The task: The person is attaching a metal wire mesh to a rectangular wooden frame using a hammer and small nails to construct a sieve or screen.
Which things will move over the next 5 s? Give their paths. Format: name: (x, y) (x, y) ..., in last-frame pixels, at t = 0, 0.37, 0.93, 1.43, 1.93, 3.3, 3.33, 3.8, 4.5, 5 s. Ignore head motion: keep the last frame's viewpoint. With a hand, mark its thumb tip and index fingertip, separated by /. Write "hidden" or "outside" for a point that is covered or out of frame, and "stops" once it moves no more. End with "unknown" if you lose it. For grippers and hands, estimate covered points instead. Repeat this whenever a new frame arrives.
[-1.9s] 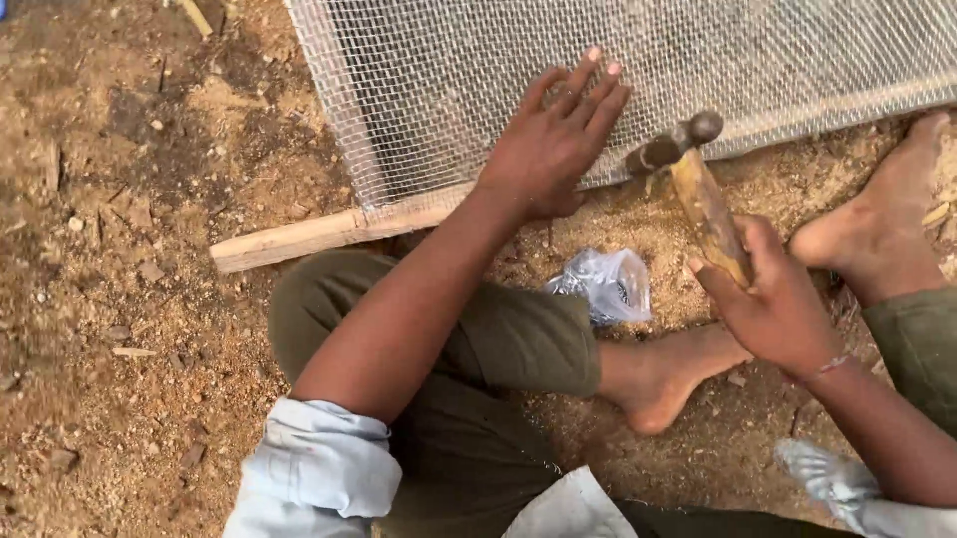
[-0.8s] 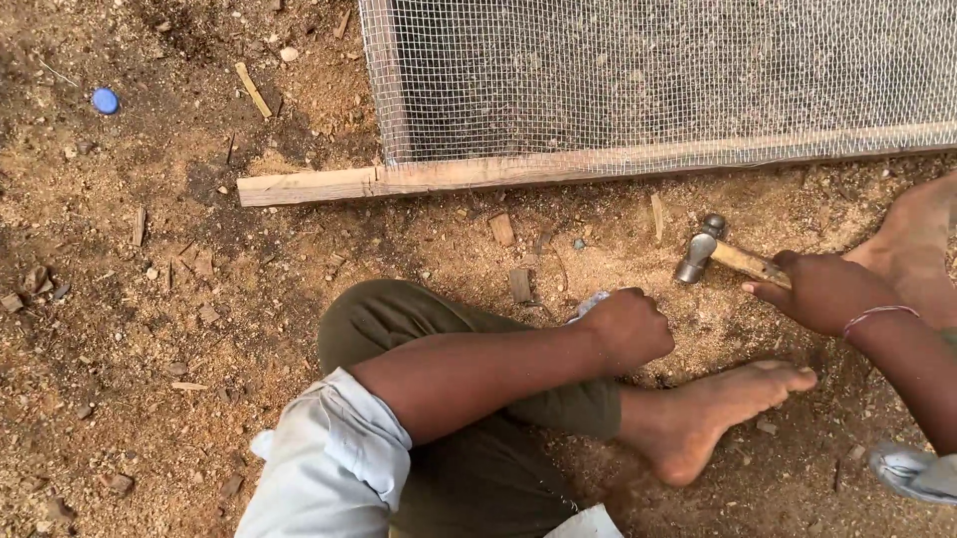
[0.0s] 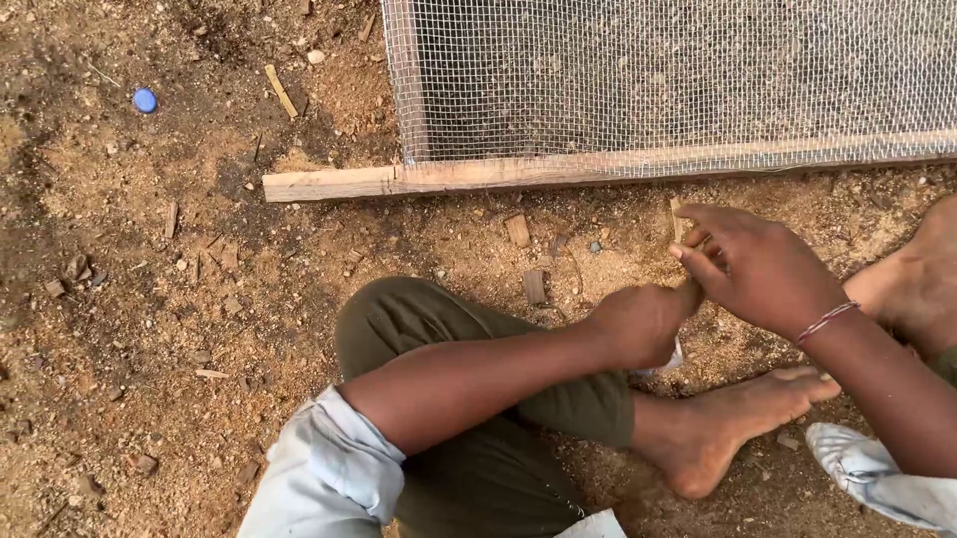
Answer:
wooden sieve frame with wire mesh: (673, 87) (673, 87) (673, 87) (648, 93) (625, 121) stops
small metal nail: hidden (631, 233) (606, 195) hidden hidden (550, 181) stops
left hand: (668, 329)/(673, 305) (626, 228)/(616, 218) (545, 169)/(469, 122) (457, 103)/(415, 95) (492, 91)/(492, 78) (537, 144)/(515, 92) (538, 145)/(516, 94) unknown
right hand: (681, 259)/(685, 213) (638, 261)/(636, 226) (618, 184)/(623, 156) (552, 8)/(558, 35) (533, 44)/(532, 68) (553, 176)/(551, 170) (552, 176)/(550, 170) (556, 183)/(551, 172) (561, 189)/(563, 181) (565, 179)/(567, 171)

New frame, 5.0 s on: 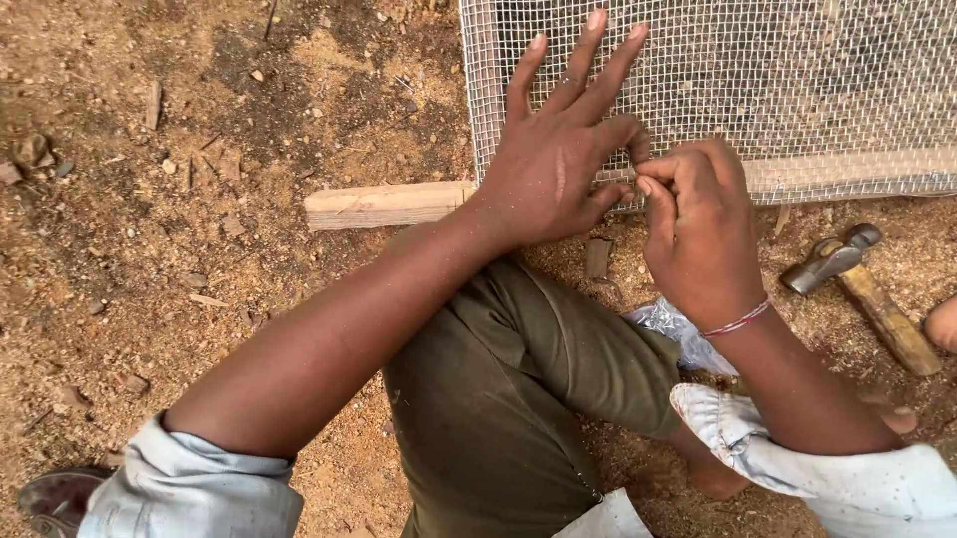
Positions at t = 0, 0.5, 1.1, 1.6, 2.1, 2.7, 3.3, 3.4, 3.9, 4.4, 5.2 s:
ball-peen hammer with wooden handle: (870, 296) (870, 296) (870, 296) (870, 296) (870, 296) (870, 296) (882, 281) (874, 282) (856, 299) (731, 267) (741, 255)
small metal nail: (632, 179) (633, 163) (638, 179) (642, 168) (646, 158) (643, 154) (647, 171) (644, 173) (644, 174) (646, 167) (652, 165)
left hand: (624, 187)/(618, 157) (621, 168)/(614, 160) (633, 186)/(621, 51) (635, 178)/(628, 149) (626, 172)/(632, 152) (635, 159)/(630, 150) (624, 190)/(641, 170) (628, 194)/(642, 173) (625, 200)/(644, 172) (627, 183)/(647, 154) (622, 164)/(644, 152)
right hand: (647, 182)/(653, 175) (641, 184)/(649, 167) (652, 162)/(678, 99) (654, 170)/(687, 144) (654, 176)/(694, 159) (722, 172)/(767, 157) (877, 322)/(906, 300) (871, 320)/(906, 293) (805, 363)/(825, 320) (706, 310)/(800, 189) (713, 294)/(812, 189)

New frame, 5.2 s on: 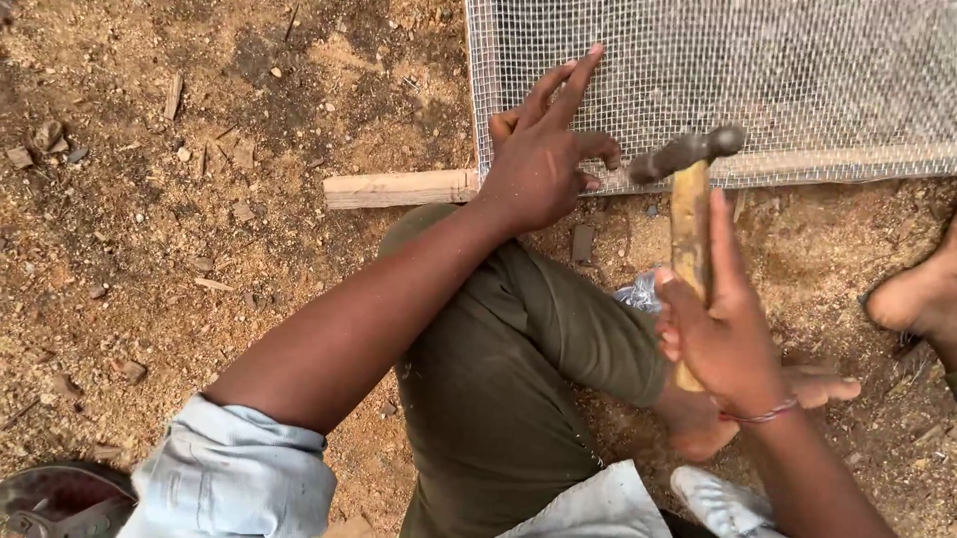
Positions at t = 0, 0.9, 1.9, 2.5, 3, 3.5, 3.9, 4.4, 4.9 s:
ball-peen hammer with wooden handle: (689, 232) (652, 232) (817, 153) (870, 263) (664, 241) (773, 285) (793, 284) (855, 237) (859, 246)
wooden sieve frame with wire mesh: (710, 90) (710, 90) (710, 90) (710, 90) (710, 90) (841, 43) outside (843, 94) (843, 94)
left hand: (584, 172)/(603, 160) (540, 165)/(587, 70) (532, 165)/(576, 72) (533, 172)/(577, 74) (541, 186)/(579, 72) (378, 178)/(353, 166) (381, 162)/(365, 174) (695, 356)/(698, 351) (687, 353)/(684, 350)
right hand: (670, 271)/(739, 179) (660, 300)/(699, 202) (783, 293)/(787, 266) (679, 297)/(695, 229) (657, 293)/(680, 261) (738, 283)/(740, 301) (752, 275)/(750, 285) (796, 241)/(797, 244) (801, 242)/(808, 247)

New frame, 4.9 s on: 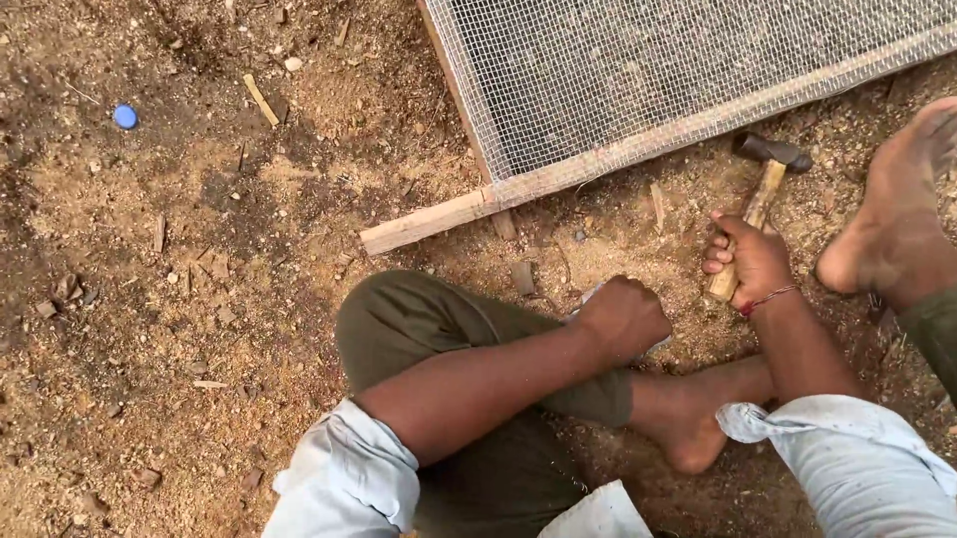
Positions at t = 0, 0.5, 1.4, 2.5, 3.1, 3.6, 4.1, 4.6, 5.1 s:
ball-peen hammer with wooden handle: (755, 206) (758, 199) (736, 190) (732, 186) (719, 184) (521, 160) (524, 156) (543, 197) (591, 210)
small metal nail: hidden hidden (526, 154) (514, 171) (515, 174) (521, 176) (520, 187) (516, 191) hidden
left hand: (639, 333)/(638, 331) (642, 331)/(634, 331) (517, 148)/(519, 150) (508, 175)/(505, 168) (516, 178)/(504, 170) (519, 191)/(511, 170) (518, 198)/(510, 179) (515, 201)/(511, 181) (511, 194)/(465, 108)
right hand: (715, 216)/(725, 219) (717, 213)/(727, 216) (710, 210)/(714, 208) (708, 205)/(720, 209) (692, 206)/(715, 209) (575, 229)/(578, 142) (577, 215)/(592, 133) (601, 254)/(591, 174) (660, 260)/(655, 191)

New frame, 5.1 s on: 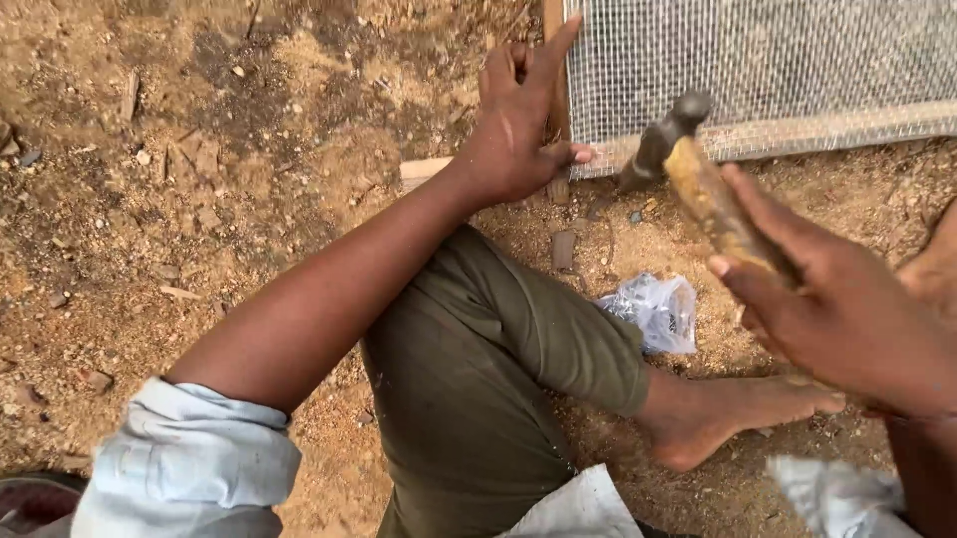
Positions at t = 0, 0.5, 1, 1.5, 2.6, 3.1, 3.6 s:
ball-peen hammer with wooden handle: (709, 202) (711, 189) (761, 185) (692, 216) (716, 295) stops
wooden sieve frame with wire mesh: (763, 72) (763, 72) (763, 72) (763, 72) outside outside outside
left hand: (587, 146)/(571, 17) (572, 94)/(563, 34) (571, 102)/(563, 41) (574, 92)/(570, 25) (743, 390)/(740, 358) outside outside
right hand: (750, 270)/(763, 185) (705, 269)/(726, 177) (754, 288)/(759, 192) (672, 281)/(723, 198) unknown

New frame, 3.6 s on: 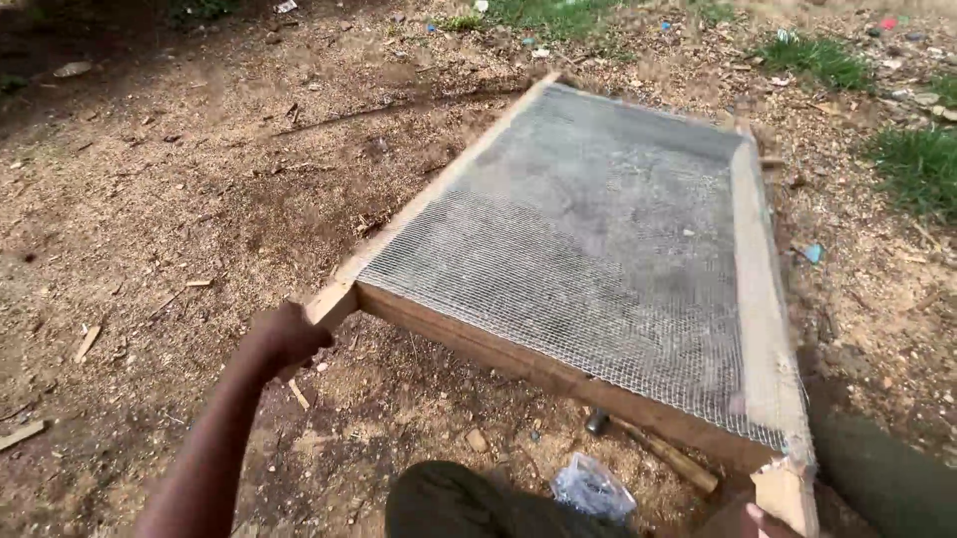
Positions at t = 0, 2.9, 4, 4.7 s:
wooden sieve frame with wire mesh: (598, 254) (504, 332) stops
left hand: (326, 343)/(308, 337) (625, 457)/(616, 430) (605, 347)/(605, 344) (597, 344)/(597, 344)
right hand: (776, 517)/(768, 518) (650, 437)/(663, 405) (633, 389)/(628, 362) (632, 395)/(631, 370)

